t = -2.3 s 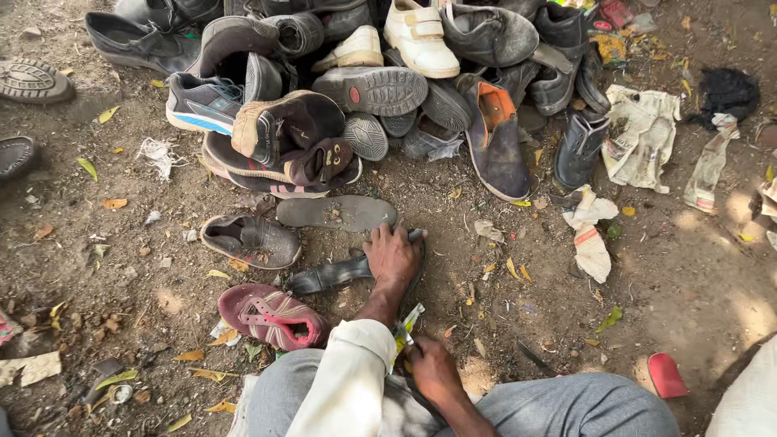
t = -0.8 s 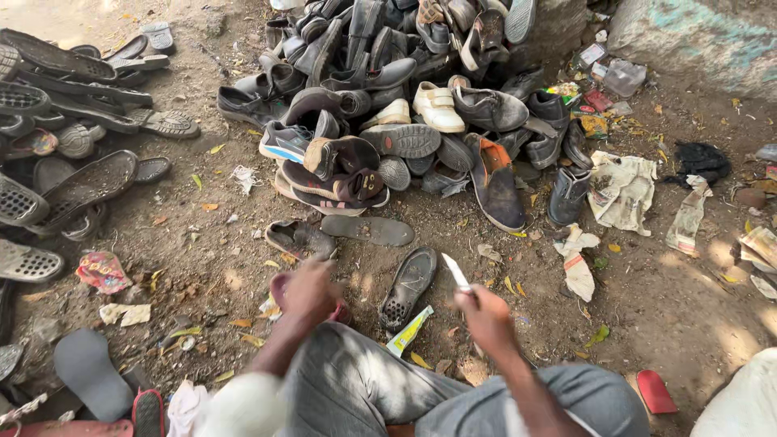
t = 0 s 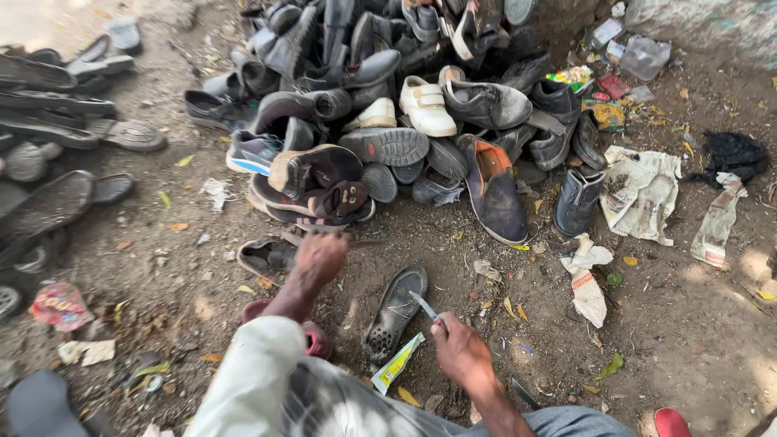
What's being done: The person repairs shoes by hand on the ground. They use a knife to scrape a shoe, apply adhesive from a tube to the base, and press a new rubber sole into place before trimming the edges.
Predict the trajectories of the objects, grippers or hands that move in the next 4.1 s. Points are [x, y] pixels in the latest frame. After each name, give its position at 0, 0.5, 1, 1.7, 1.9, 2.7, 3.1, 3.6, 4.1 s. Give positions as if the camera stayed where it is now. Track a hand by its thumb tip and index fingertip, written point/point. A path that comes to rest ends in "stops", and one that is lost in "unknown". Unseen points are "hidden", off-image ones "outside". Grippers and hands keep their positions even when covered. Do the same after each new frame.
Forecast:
small knife: [426, 307] [434, 306] [448, 305] [434, 301] [438, 300] [425, 295] [422, 299] [423, 287] [454, 279]
dark rubber sole with honeycomb heel: [396, 313] [396, 313] [396, 313] [396, 313] [390, 303] outside hidden hidden hidden
yellow-green tube: [397, 363] [397, 363] [406, 335] hidden hidden hidden hidden hidden hidden
blue-grey ankle shoe: [379, 182] [379, 182] [379, 182] [379, 182] [379, 182] [379, 182] [379, 182] [352, 173] [424, 293]
left hand: [336, 245]/[335, 247] [214, 410]/[214, 411] [404, 349]/[399, 345] [206, 384]/[204, 377] [382, 335]/[355, 326] [121, 184]/[107, 177] [376, 207]/[374, 190] [351, 188]/[342, 169] [418, 333]/[411, 333]
right hand: [436, 323]/[440, 332] [438, 325]/[443, 324] [453, 323]/[458, 322] [439, 320]/[446, 319] [442, 319]/[446, 321] [436, 316]/[438, 321] [432, 314]/[436, 319] [432, 305]/[432, 314] [455, 301]/[460, 301]

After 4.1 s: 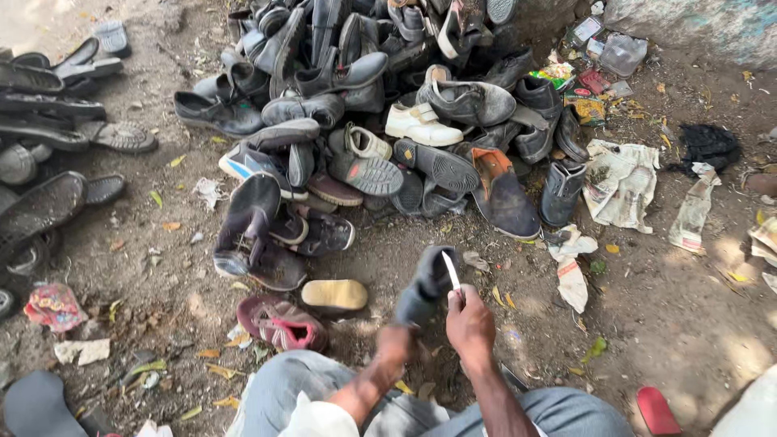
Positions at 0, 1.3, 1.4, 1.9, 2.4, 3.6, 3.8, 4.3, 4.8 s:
small knife: [452, 273] [451, 281] [443, 302] [437, 303] [431, 304] hidden hidden [418, 313] [421, 316]
blue-grey ankle shoe: [424, 289] [412, 289] [418, 288] [416, 279] [416, 276] [417, 274] [420, 277] [424, 282] [418, 269]
left hand: [419, 327]/[413, 327] [410, 304]/[408, 279] [415, 307]/[405, 289] [419, 298]/[413, 297] [417, 288]/[412, 287] [417, 281]/[414, 284] [418, 283]/[414, 285] [420, 279]/[419, 280] [421, 274]/[414, 275]
right hand: [454, 294]/[458, 294] [462, 298]/[462, 306] [452, 310]/[455, 319] [428, 303]/[431, 302] [437, 322]/[438, 326] [419, 313]/[411, 317] [417, 306]/[411, 315] [412, 313]/[406, 317] [419, 321]/[419, 320]

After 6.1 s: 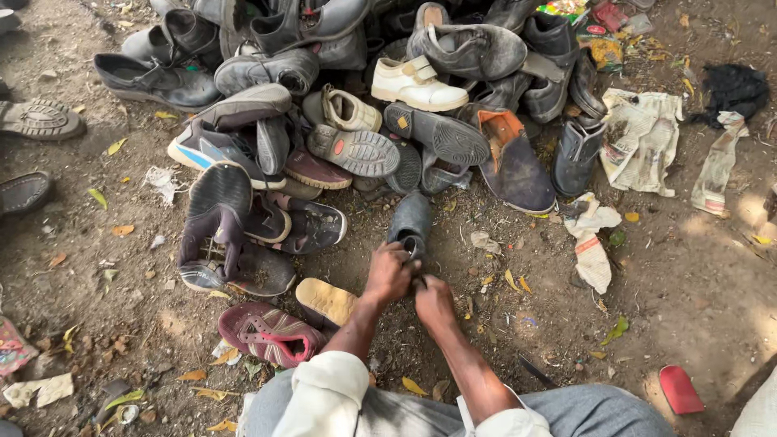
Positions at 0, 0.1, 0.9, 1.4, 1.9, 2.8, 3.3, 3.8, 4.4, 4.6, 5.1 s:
small knife: [419, 280] [423, 290] [417, 301] hidden hidden [440, 309] [443, 309] [437, 303] [432, 298] [432, 291] [428, 272]
blue-grey ankle shoe: [409, 233] [411, 237] [411, 234] [408, 236] [413, 233] [405, 256] [404, 252] [402, 247] [387, 261] stops
left hand: [417, 266]/[411, 268] [418, 262]/[411, 263] [424, 260]/[417, 260] [422, 252]/[417, 257] [418, 246]/[412, 260] [437, 298]/[435, 299] [452, 272]/[444, 272] [450, 267]/[445, 265] [436, 259]/[433, 254] [421, 273]/[419, 263] [420, 263]/[417, 259]
right hand: [420, 283]/[418, 290] [419, 292]/[419, 299] [413, 307]/[412, 314] [410, 303]/[409, 311] [405, 313]/[404, 318] [436, 316]/[434, 318] [440, 314]/[435, 325] [436, 306]/[431, 311] [430, 301]/[425, 313] [433, 296]/[430, 306] [427, 280]/[426, 288]

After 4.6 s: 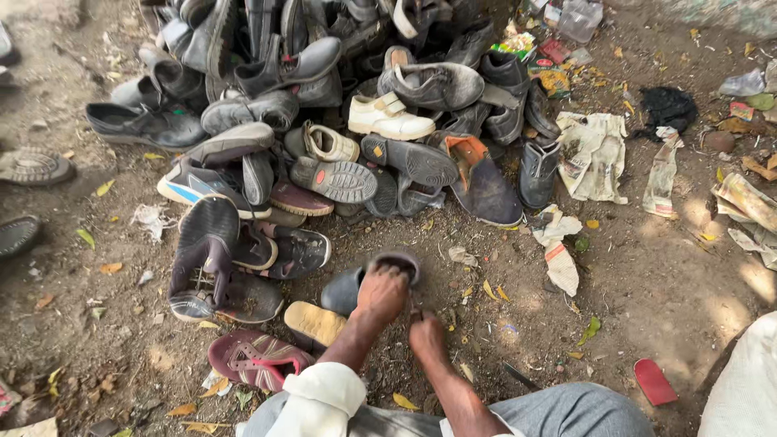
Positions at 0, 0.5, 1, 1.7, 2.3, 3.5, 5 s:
small knife: [415, 306] [410, 287] [401, 302] [405, 303] [392, 326] [395, 312] [407, 318]
left hand: [403, 287]/[400, 278] [401, 277]/[397, 274] [400, 271]/[394, 266] [396, 267]/[391, 270] [392, 261]/[388, 266] [396, 268]/[387, 263] [404, 291]/[394, 283]
right hand: [417, 310]/[415, 320] [410, 295]/[409, 303] [398, 314]/[402, 314] [402, 318]/[402, 320] [393, 326]/[394, 334] [393, 311]/[397, 318] [418, 323]/[423, 330]

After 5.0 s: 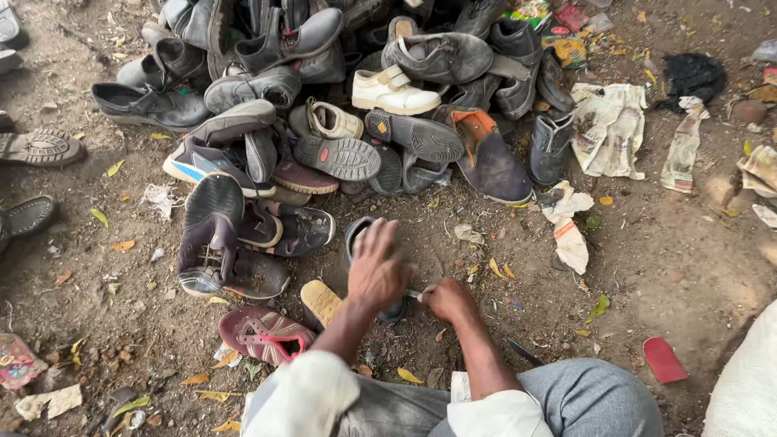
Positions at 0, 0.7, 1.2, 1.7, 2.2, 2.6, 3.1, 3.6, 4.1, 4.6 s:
small knife: [415, 294] [415, 305] [415, 304] [417, 312] [411, 313] [422, 314] [423, 295] [422, 310] [418, 300] [431, 282]
left hand: [411, 265]/[401, 257] [409, 259]/[399, 261] [411, 257]/[403, 258] [410, 257]/[407, 250] [408, 253]/[405, 248] [398, 242]/[389, 244] [422, 297]/[417, 272] [427, 274]/[416, 266] [423, 249]/[414, 248] [431, 258]/[419, 241]
right hand: [426, 298]/[431, 306] [419, 310]/[425, 324] [418, 309]/[420, 315] [414, 307]/[421, 315] [413, 326]/[419, 336] [426, 323]/[431, 329] [424, 300]/[428, 303] [422, 314]/[426, 320] [418, 314]/[418, 316] [429, 282]/[433, 285]

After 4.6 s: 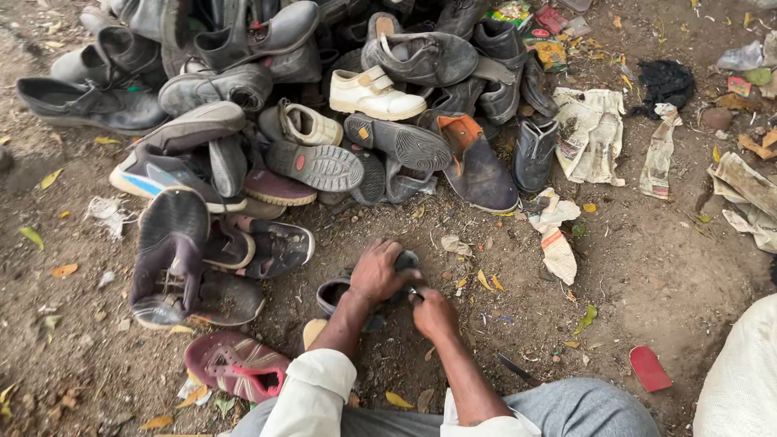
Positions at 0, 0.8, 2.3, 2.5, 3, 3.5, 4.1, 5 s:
small knife: [415, 294] [399, 303] [435, 277] [478, 294] [424, 269] [418, 274] [433, 262] [441, 261]
brown-grey detached sole: hidden hidden [380, 288] [384, 278] outside hidden hidden hidden
dark shoe with red logo on grey sole: [316, 165] [316, 165] [316, 165] [316, 165] [316, 165] [367, 156] [370, 256] [402, 296]
left hand: [416, 271]/[403, 253] [402, 233]/[388, 238] [352, 333]/[331, 305] [368, 294]/[356, 274] outside [349, 158]/[360, 126] [371, 282]/[331, 267] [381, 323]/[368, 291]
right hand: [413, 293]/[417, 296] [399, 315]/[400, 320] [445, 301]/[447, 303] [483, 306]/[485, 303] [441, 290]/[443, 295] [431, 291]/[436, 300] [443, 279]/[447, 279] [450, 279]/[456, 283]

